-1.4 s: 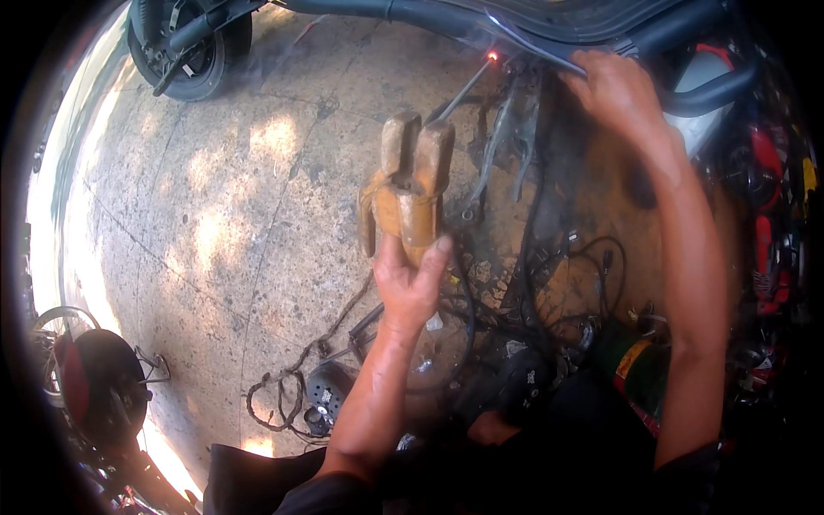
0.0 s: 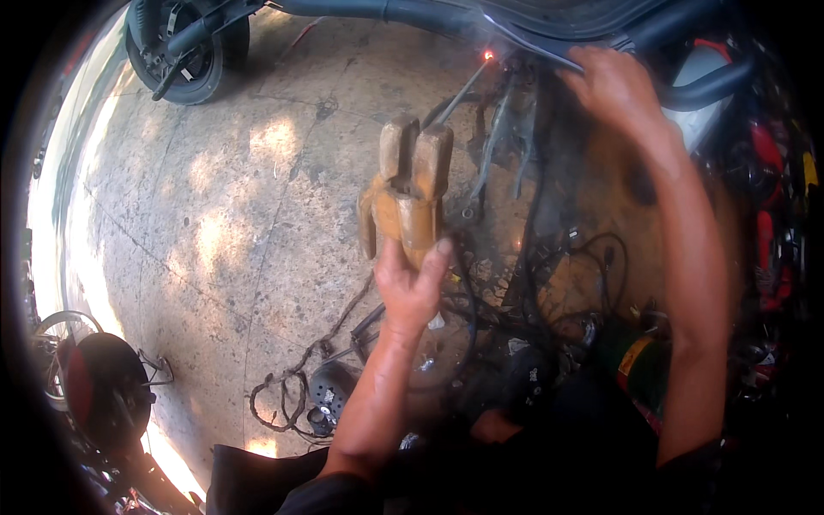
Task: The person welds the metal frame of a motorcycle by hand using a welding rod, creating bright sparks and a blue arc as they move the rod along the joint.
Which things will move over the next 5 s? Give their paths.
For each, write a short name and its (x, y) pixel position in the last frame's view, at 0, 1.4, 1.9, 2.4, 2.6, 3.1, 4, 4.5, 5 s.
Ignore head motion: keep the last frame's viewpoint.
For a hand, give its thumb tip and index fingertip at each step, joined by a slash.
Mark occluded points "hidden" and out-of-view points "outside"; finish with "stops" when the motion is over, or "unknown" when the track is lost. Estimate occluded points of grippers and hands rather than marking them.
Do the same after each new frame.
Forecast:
yellow electrode holder with welding rod: (409, 202) (409, 195) (397, 217) (387, 210) (418, 190) (250, 251) (386, 193) (392, 185) (394, 214)
left hand: (442, 238)/(421, 213) (449, 234)/(428, 211) (420, 231)/(431, 222) (404, 221)/(406, 224) (432, 235)/(403, 203) (249, 249)/(274, 241) (421, 227)/(409, 218) (424, 220)/(411, 206) (405, 217)/(421, 218)

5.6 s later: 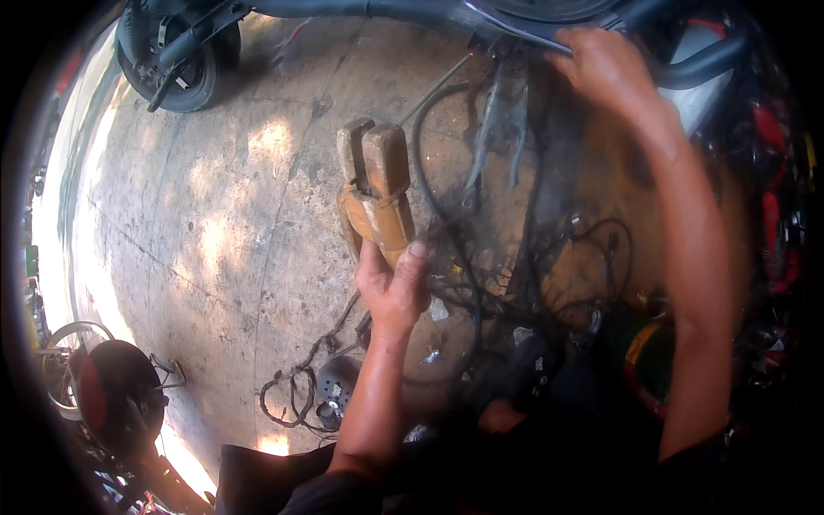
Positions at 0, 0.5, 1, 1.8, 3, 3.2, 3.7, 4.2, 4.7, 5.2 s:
yellow electrode holder with welding rod: (380, 206) (389, 189) (393, 191) (394, 189) (389, 192) (388, 193) (389, 191) (392, 184) (392, 186) (390, 196)
left hand: (412, 237)/(399, 224) (427, 225)/(408, 200) (429, 224)/(409, 206) (428, 224)/(409, 198) (427, 228)/(406, 202) (426, 230)/(405, 202) (428, 230)/(405, 202) (430, 225)/(407, 199) (427, 222)/(408, 206) (427, 231)/(408, 206)
right hand: (555, 52)/(561, 38) (557, 53)/(562, 40) (558, 55)/(559, 40) (557, 55)/(558, 38) (558, 56)/(563, 41) (555, 54)/(561, 39) (562, 56)/(573, 49) (562, 55)/(569, 47) (540, 51)/(537, 38) (556, 54)/(560, 37)

